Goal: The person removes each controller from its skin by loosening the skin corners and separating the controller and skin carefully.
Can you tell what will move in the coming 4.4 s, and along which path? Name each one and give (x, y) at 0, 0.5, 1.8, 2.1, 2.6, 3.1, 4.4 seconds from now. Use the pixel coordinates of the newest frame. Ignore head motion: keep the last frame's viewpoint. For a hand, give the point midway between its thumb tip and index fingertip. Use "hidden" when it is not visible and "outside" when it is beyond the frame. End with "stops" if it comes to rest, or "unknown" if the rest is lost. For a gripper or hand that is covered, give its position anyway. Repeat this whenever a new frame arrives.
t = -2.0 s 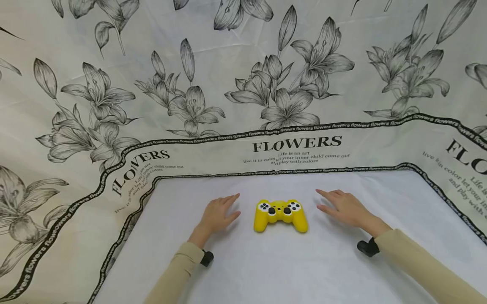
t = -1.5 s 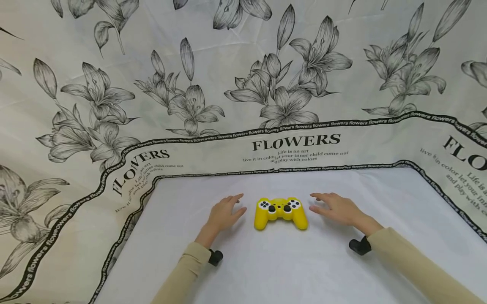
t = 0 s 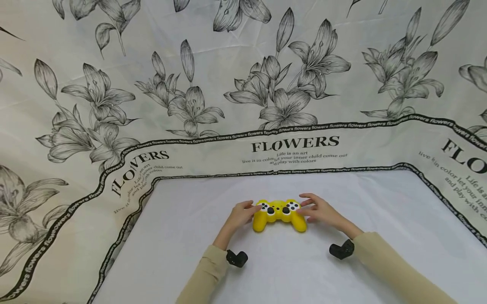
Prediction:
yellow silicone controller skin: (279, 215) (279, 214) (280, 207) (280, 209) (281, 210) (281, 210) (281, 205)

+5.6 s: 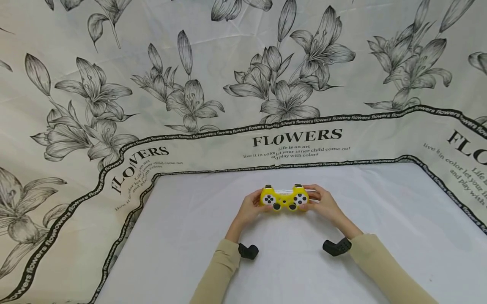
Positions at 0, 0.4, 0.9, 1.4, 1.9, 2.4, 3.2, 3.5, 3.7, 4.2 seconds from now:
right hand: (307, 194) (309, 193) (309, 190) (296, 194) (299, 197) (299, 199) (300, 202) (298, 204) (298, 203) (300, 198)

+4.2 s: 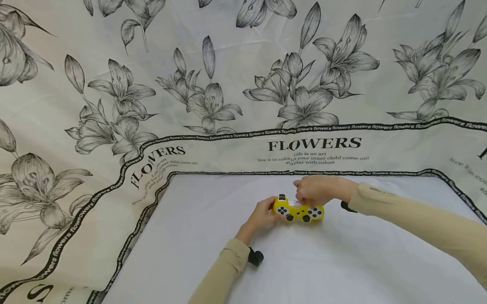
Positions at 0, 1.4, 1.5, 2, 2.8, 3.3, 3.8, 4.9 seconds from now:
right hand: (314, 205) (318, 209) (318, 209) (315, 208) (314, 205) (318, 204) (318, 204) (324, 204)

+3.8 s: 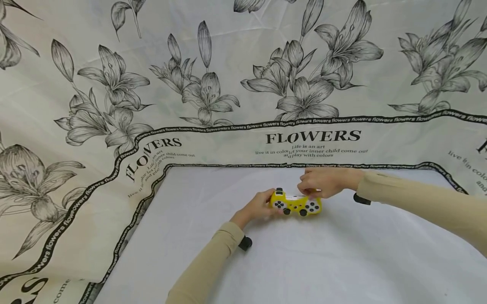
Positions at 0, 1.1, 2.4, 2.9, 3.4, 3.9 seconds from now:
right hand: (316, 198) (322, 198) (331, 206) stops

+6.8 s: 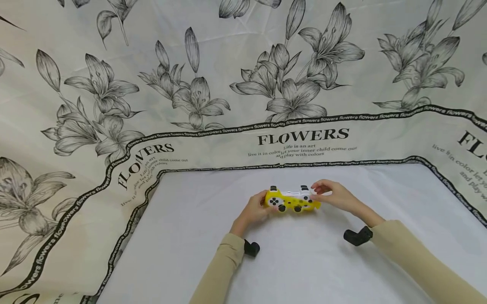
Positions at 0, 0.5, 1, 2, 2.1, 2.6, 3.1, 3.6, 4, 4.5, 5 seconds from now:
left hand: (285, 200) (284, 199) (285, 203) (281, 202) (278, 200) (276, 200) (293, 199) (295, 202) (292, 202) stops

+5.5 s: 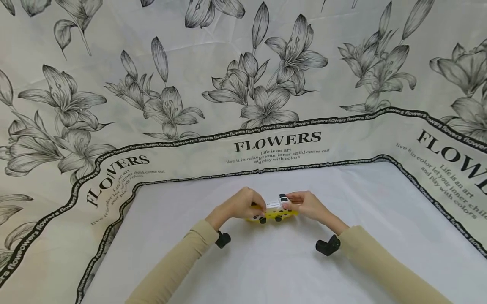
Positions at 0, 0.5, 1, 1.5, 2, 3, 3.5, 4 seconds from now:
left hand: (272, 214) (272, 214) (265, 210) (261, 209) (260, 207) stops

